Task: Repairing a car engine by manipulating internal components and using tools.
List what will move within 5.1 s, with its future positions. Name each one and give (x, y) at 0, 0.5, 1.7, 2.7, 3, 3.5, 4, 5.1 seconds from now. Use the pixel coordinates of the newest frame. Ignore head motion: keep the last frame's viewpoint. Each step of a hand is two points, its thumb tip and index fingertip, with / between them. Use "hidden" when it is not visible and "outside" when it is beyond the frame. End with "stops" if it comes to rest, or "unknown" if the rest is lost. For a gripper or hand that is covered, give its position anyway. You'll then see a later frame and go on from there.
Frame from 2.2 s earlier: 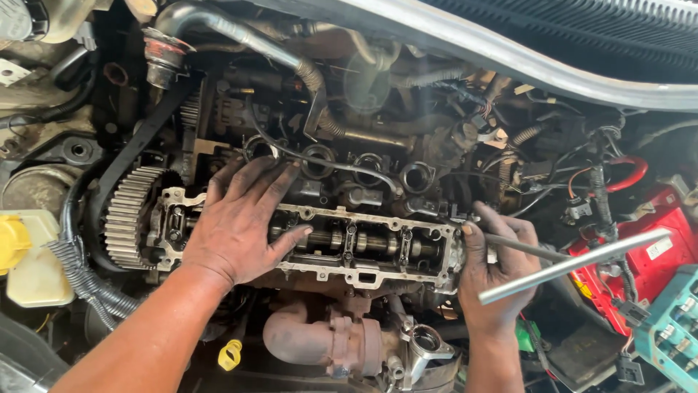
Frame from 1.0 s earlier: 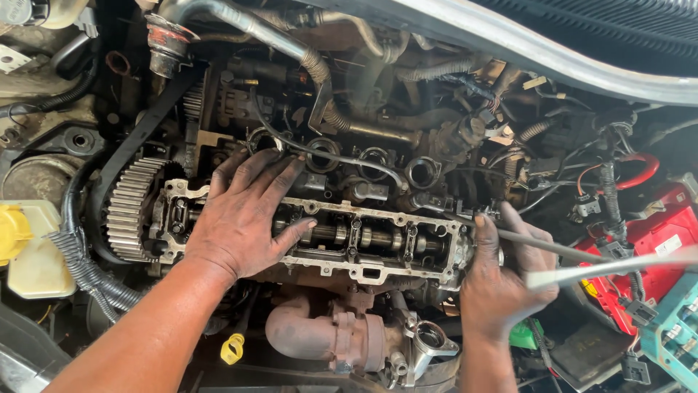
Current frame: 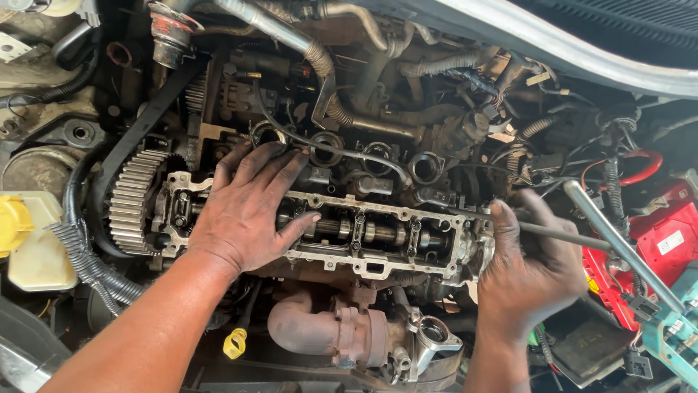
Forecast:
metal T-handle socket wrench: (540, 230) (543, 221) (344, 220) stops
right hand: (494, 204)/(528, 193) (516, 207)/(541, 179) (453, 203)/(460, 179) (455, 209)/(447, 176) (452, 207)/(449, 174) (446, 204)/(448, 183) (446, 205)/(448, 177) (452, 201)/(461, 161)

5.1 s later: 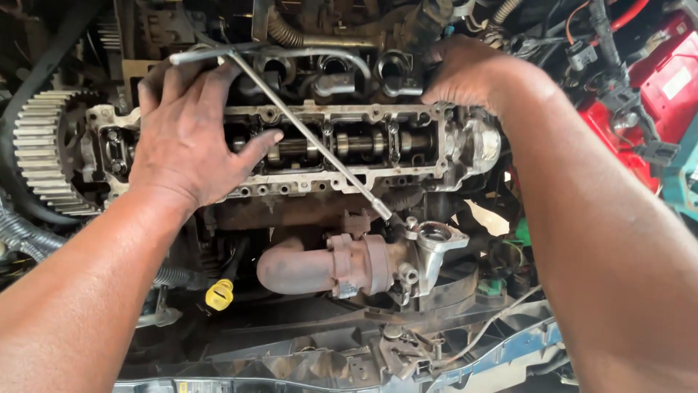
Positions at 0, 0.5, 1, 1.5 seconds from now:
right hand: (425, 102)/(426, 58) (425, 96)/(435, 49) (433, 97)/(441, 45) (434, 101)/(442, 59)

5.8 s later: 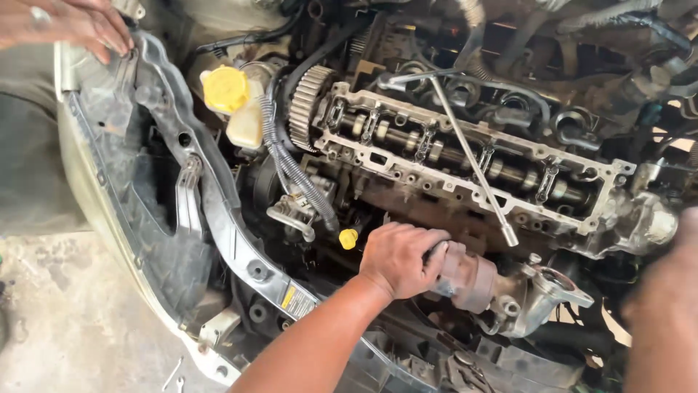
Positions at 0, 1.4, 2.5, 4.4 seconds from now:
left hand: (442, 246)/(443, 237) (405, 227)/(409, 216) (415, 219)/(421, 205) unknown
right hand: outside/(687, 210) (628, 179)/(609, 187) (638, 166)/(614, 176) (667, 155)/(632, 161)

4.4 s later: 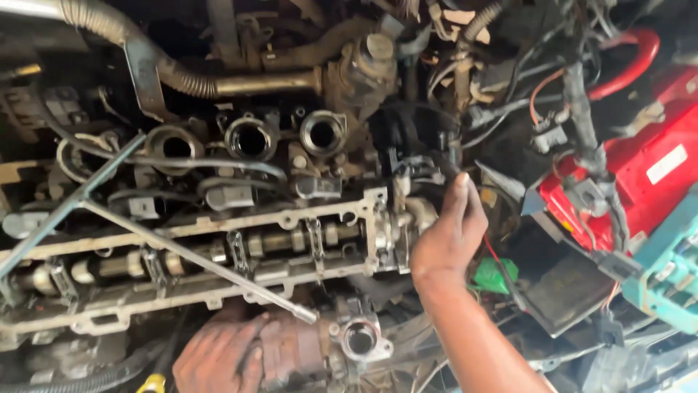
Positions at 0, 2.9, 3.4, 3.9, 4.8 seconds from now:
metal T-handle socket wrench: (191, 257) (191, 257) (191, 257) (191, 257) (139, 268)

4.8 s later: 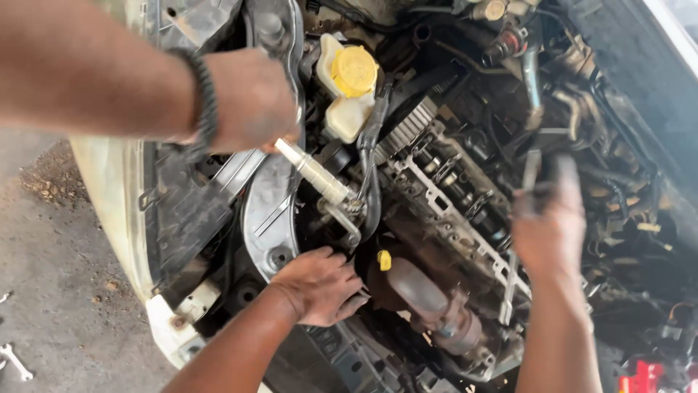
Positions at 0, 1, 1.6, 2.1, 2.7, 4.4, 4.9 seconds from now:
metal T-handle socket wrench: (521, 226) (533, 195) (445, 158) (458, 195) (545, 168) hidden hidden
left hand: (358, 304)/(339, 292) (364, 304)/(346, 293) (359, 301)/(341, 289) (356, 302)/(336, 292) (345, 310)/(329, 297) unknown
right hand: (525, 193)/(549, 158) (522, 95)/(524, 160) (440, 176)/(465, 173) (465, 208)/(479, 200) (517, 222)/(524, 195) unknown

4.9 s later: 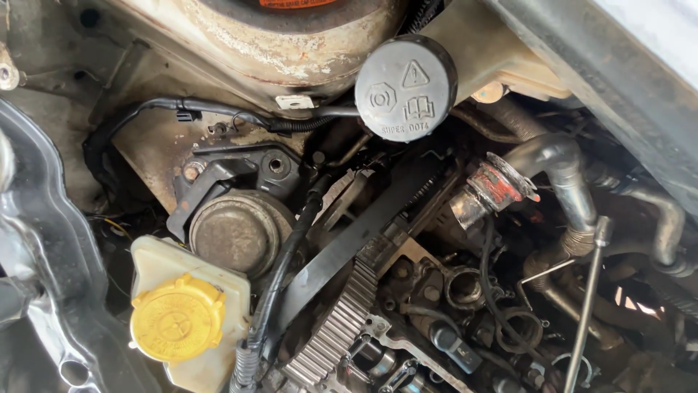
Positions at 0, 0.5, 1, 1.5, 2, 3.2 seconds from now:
metal T-handle socket wrench: hidden (563, 313) (528, 350) (513, 353) outside outside

